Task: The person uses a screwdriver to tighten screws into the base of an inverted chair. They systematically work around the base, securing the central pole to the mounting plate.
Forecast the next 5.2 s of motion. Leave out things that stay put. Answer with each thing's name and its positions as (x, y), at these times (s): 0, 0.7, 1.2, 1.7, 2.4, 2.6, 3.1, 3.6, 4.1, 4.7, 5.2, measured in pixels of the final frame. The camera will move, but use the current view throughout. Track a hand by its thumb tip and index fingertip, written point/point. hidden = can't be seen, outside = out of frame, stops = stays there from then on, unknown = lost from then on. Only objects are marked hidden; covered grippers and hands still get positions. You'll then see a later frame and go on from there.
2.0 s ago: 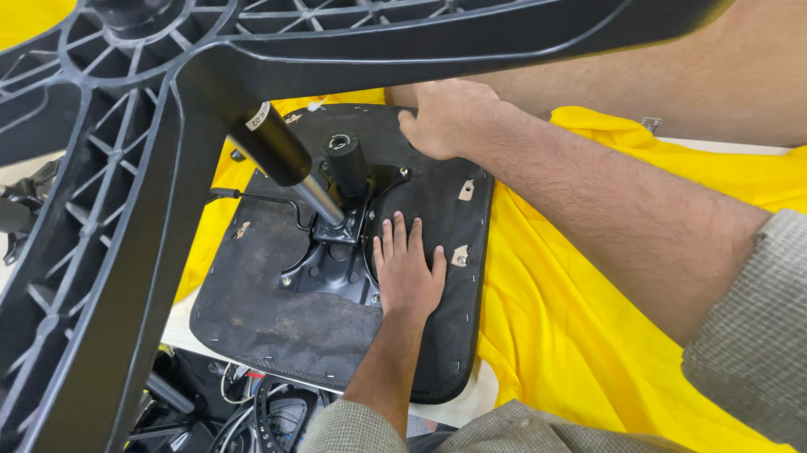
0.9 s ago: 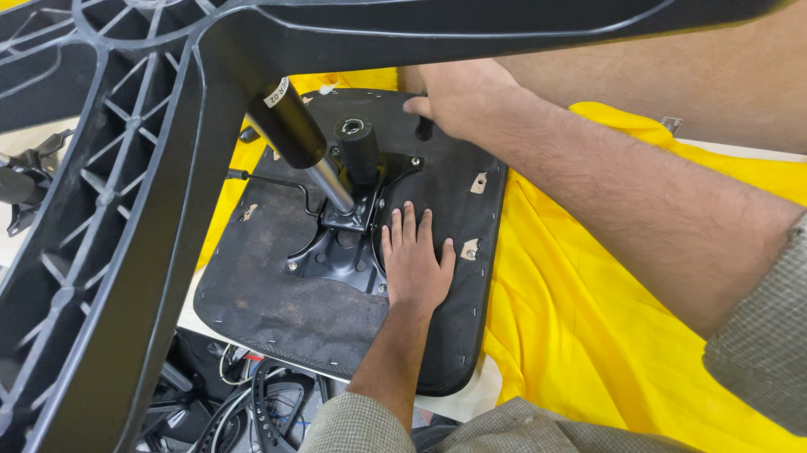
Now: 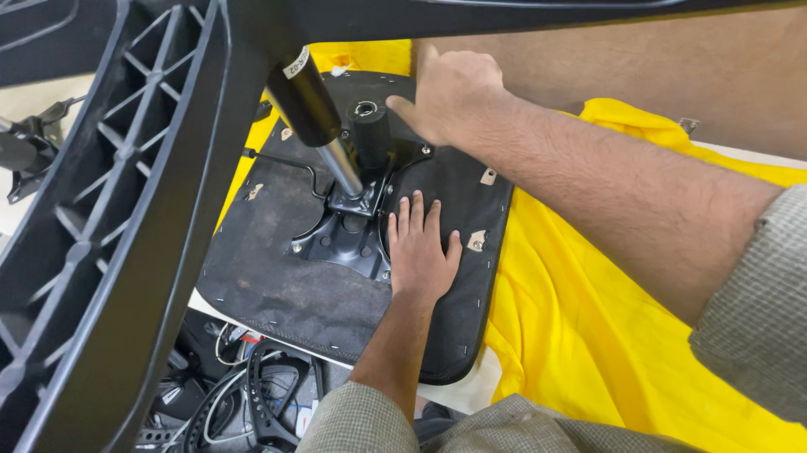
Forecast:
black-handled screwdriver: (428, 125) (437, 114) (434, 112) (444, 108) (424, 121) (429, 119) (439, 114) (433, 118) (436, 120) (437, 118) (431, 112)
right hand: (405, 102)/(448, 73) (430, 96)/(454, 76) (424, 84)/(430, 62) (431, 69)/(447, 50) (405, 91)/(435, 90) (415, 104)/(416, 60) (428, 83)/(449, 51) (418, 94)/(441, 79) (446, 102)/(443, 81) (437, 89)/(460, 75) (428, 96)/(435, 61)

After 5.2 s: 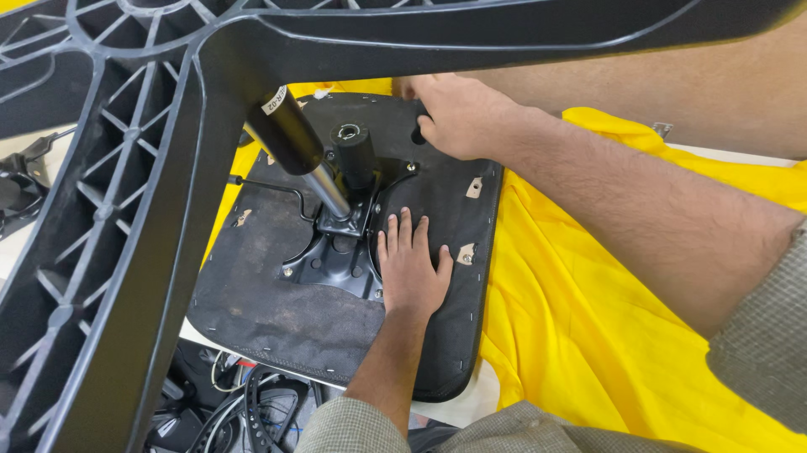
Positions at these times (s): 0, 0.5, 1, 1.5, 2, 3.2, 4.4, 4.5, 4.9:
right hand: (416, 118)/(421, 84) (422, 112)/(440, 101) (424, 109)/(447, 91) (420, 117)/(442, 86) (423, 104)/(444, 91) (427, 118)/(446, 94) (417, 120)/(430, 94) (419, 117)/(420, 95) (422, 105)/(447, 92)

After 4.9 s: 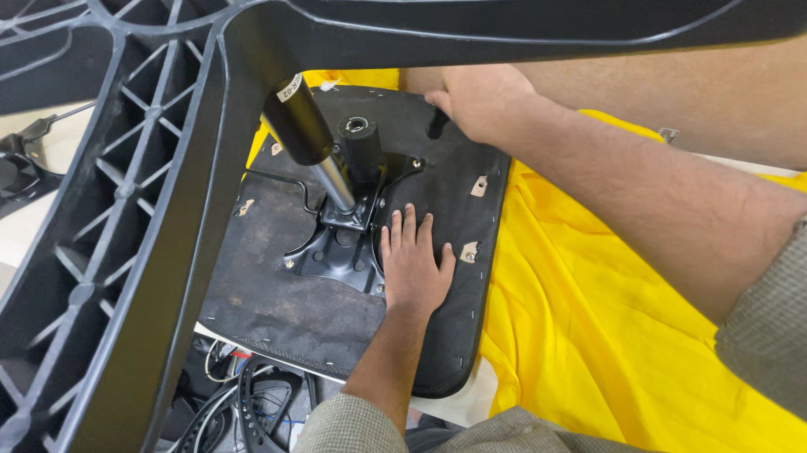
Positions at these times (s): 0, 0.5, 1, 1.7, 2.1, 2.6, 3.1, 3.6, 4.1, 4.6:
right hand: (431, 102)/(456, 91) (433, 103)/(468, 96) (423, 98)/(459, 99) (418, 114)/(437, 107) (432, 119)/(429, 95) (451, 116)/(460, 84) (436, 110)/(463, 79) (432, 120)/(450, 88) (413, 105)/(452, 97) (413, 114)/(449, 105)

